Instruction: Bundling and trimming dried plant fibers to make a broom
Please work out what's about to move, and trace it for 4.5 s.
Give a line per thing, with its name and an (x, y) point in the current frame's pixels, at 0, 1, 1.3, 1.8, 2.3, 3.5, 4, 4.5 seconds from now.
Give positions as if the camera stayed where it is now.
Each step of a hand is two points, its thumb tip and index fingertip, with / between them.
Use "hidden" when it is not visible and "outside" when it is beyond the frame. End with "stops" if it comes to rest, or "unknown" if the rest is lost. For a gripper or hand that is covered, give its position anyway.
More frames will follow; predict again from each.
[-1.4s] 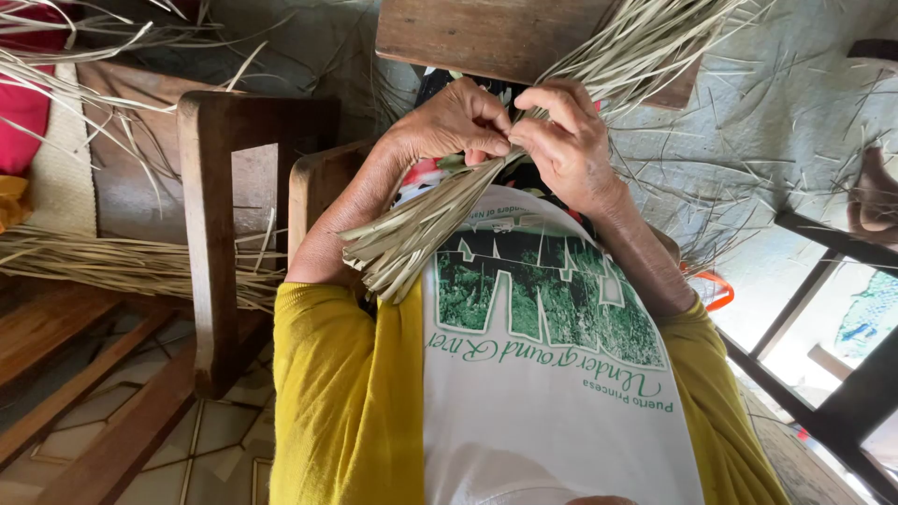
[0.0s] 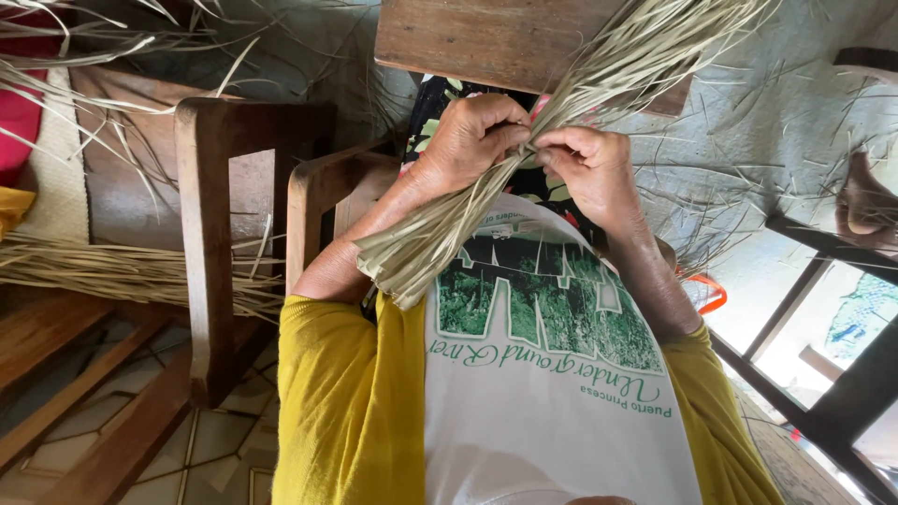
bundle of dried plant fibers: (544, 123) (555, 95) (552, 97) (557, 98) (559, 102) (557, 114) (554, 128) (548, 149)
left hand: (530, 129)/(528, 136) (529, 127)/(532, 127) (526, 123)/(530, 123) (531, 128)/(530, 127) (532, 133)/(529, 133) (530, 132)/(525, 134) (532, 141)/(529, 147) (507, 133)/(503, 144)
right hand: (535, 156)/(534, 143) (537, 135)/(532, 119) (535, 127)/(538, 123) (518, 140)/(528, 135) (535, 144)/(539, 141) (536, 148)/(535, 148) (529, 174)/(535, 161) (546, 182)/(553, 186)

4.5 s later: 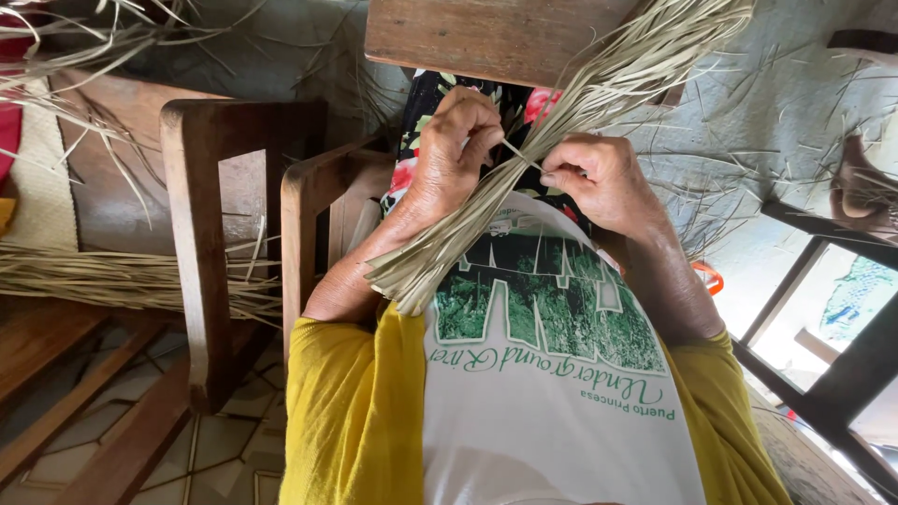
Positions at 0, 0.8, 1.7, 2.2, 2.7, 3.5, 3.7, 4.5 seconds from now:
bundle of dried plant fibers: (540, 140) (543, 116) (537, 123) (541, 114) (543, 112) (538, 126) (541, 126) (535, 131)
left hand: (498, 125)/(494, 136) (527, 148)/(526, 141) (518, 140)/(521, 135) (506, 151)/(522, 133) (499, 144)/(503, 141) (514, 157)/(523, 143) (522, 155)/(524, 160) (514, 157)/(517, 152)
right hand: (540, 174)/(546, 178) (531, 154)/(533, 155) (522, 153)/(521, 147) (511, 151)/(516, 150) (511, 148)/(511, 147) (526, 156)/(523, 157) (527, 155)/(523, 159) (520, 168)/(520, 159)

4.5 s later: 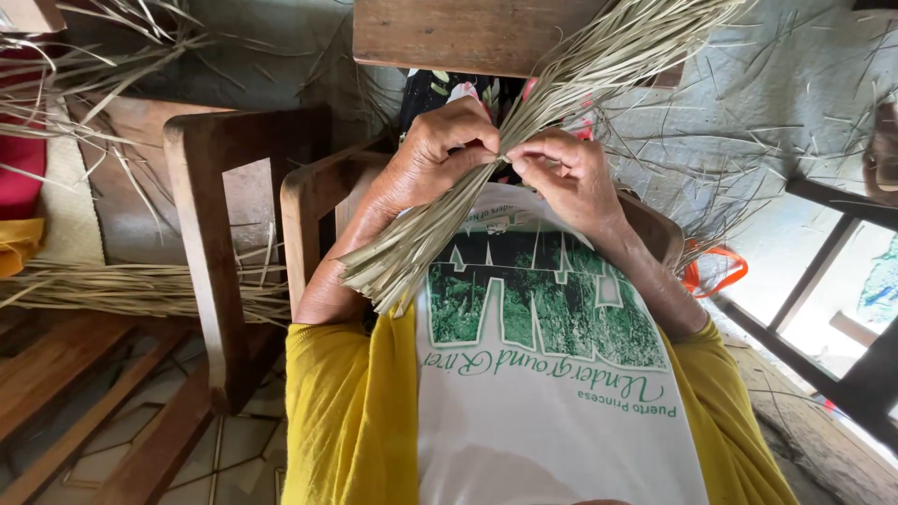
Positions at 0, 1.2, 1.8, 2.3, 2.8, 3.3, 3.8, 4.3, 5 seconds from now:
bundle of dried plant fibers: (522, 126) (527, 133) (516, 134) (527, 145) (486, 103) (438, 72) (415, 66) (389, 62) (549, 105)
left hand: (501, 154)/(503, 149) (492, 177)/(488, 172) (484, 166)/(481, 160) (482, 190)/(475, 192) (470, 161)/(487, 52) outside outside outside (403, 2)/(432, 53)
right hand: (511, 164)/(511, 155) (483, 173)/(488, 170) (491, 170)/(489, 167) (518, 170)/(514, 162) (476, 117)/(494, 122) (663, 103)/(672, 116) (474, 102)/(480, 46) (672, 122)/(677, 121) (419, 151)/(451, 37)

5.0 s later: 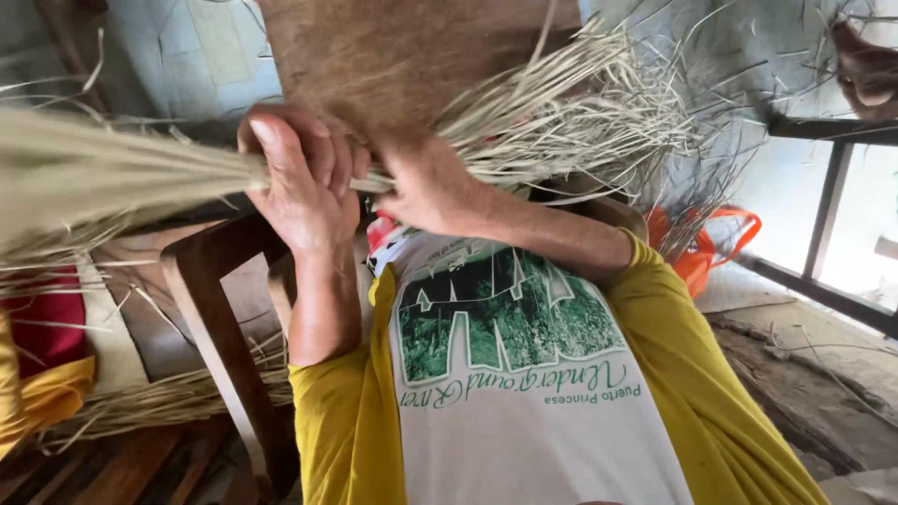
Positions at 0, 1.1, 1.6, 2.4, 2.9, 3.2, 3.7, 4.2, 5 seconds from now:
bundle of dried plant fibers: (449, 147) (467, 99) (395, 123) (400, 117) (365, 94) (408, 100) (405, 104) (460, 51) (412, 98)
left hand: (266, 123)/(319, 144) (248, 53)/(276, 104) (230, 71)/(271, 118) (199, 67)/(240, 109) (178, 46)/(213, 89) (180, 61)/(224, 104) (284, 24)/(311, 81) unknown
right hand: (368, 213)/(354, 117) (659, 86)/(652, 72) (445, 153)/(435, 102) (645, 139)/(688, 38) (509, 140)/(514, 147) (663, 138)/(697, 59) (463, 125)/(476, 132) (540, 86)/(539, 85) (528, 104)/(523, 55)

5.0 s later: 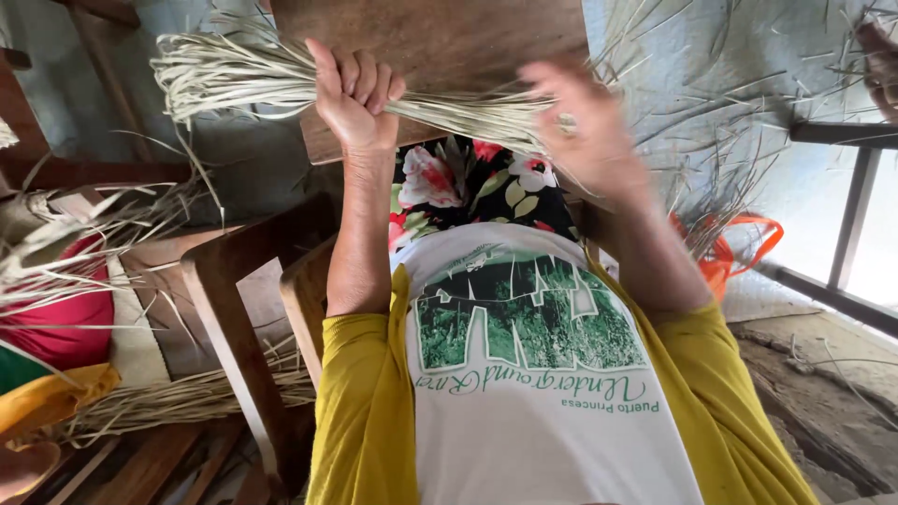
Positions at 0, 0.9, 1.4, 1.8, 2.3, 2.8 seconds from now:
bundle of dried plant fibers: (421, 108) (386, 100) (387, 91) (414, 87) (470, 86) (457, 101)
left hand: (311, 47)/(350, 94) (215, 60)/(265, 101) (200, 55)/(248, 97) (427, 53)/(448, 70) (474, 242)/(491, 209) (226, 173)/(280, 130)
right hand: (536, 113)/(531, 66) (555, 111)/(556, 59) (623, 111)/(637, 81) (555, 174)/(532, 163) (696, 10)/(686, 21) (727, 33)/(749, 12)

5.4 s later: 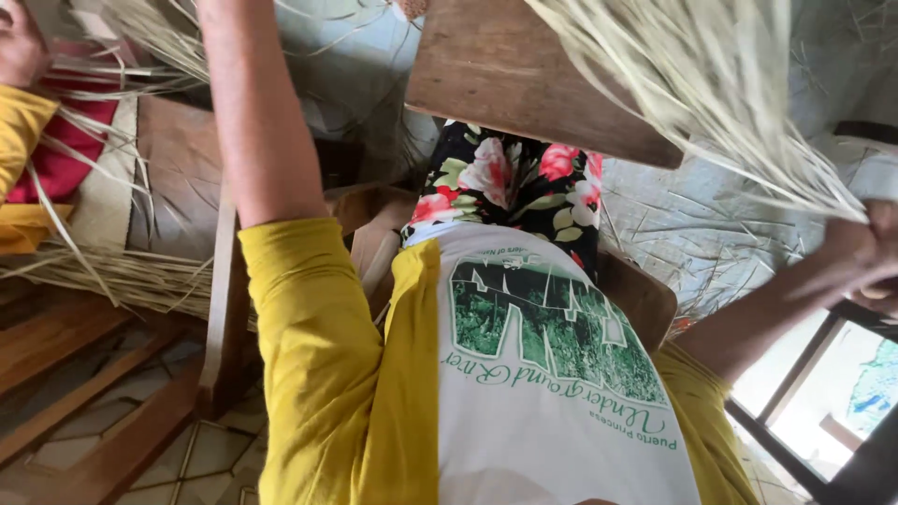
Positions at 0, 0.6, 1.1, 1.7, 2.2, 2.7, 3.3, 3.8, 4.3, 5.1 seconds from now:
bundle of dried plant fibers: (702, 91) (628, 110) (527, 99) (535, 99) (538, 137) (536, 109) (540, 92) (551, 105) (553, 116) (594, 115)
left hand: (439, 20)/(435, 28) (584, 82)/(630, 66) (517, 11)/(544, 32) (567, 93)/(596, 93) (538, 52)/(533, 83) (576, 95)/(568, 107) (576, 77)/(574, 99) (585, 78)/(578, 97) (585, 87)/(589, 109) (493, 251)/(503, 240)
right hand: outside (727, 111)/(686, 109) (623, 173)/(567, 148) (549, 200)/(542, 203) (544, 209)/(522, 181) (628, 174)/(564, 174) (766, 443)/(780, 425) outside (653, 210)/(640, 198) (588, 183)/(591, 178)

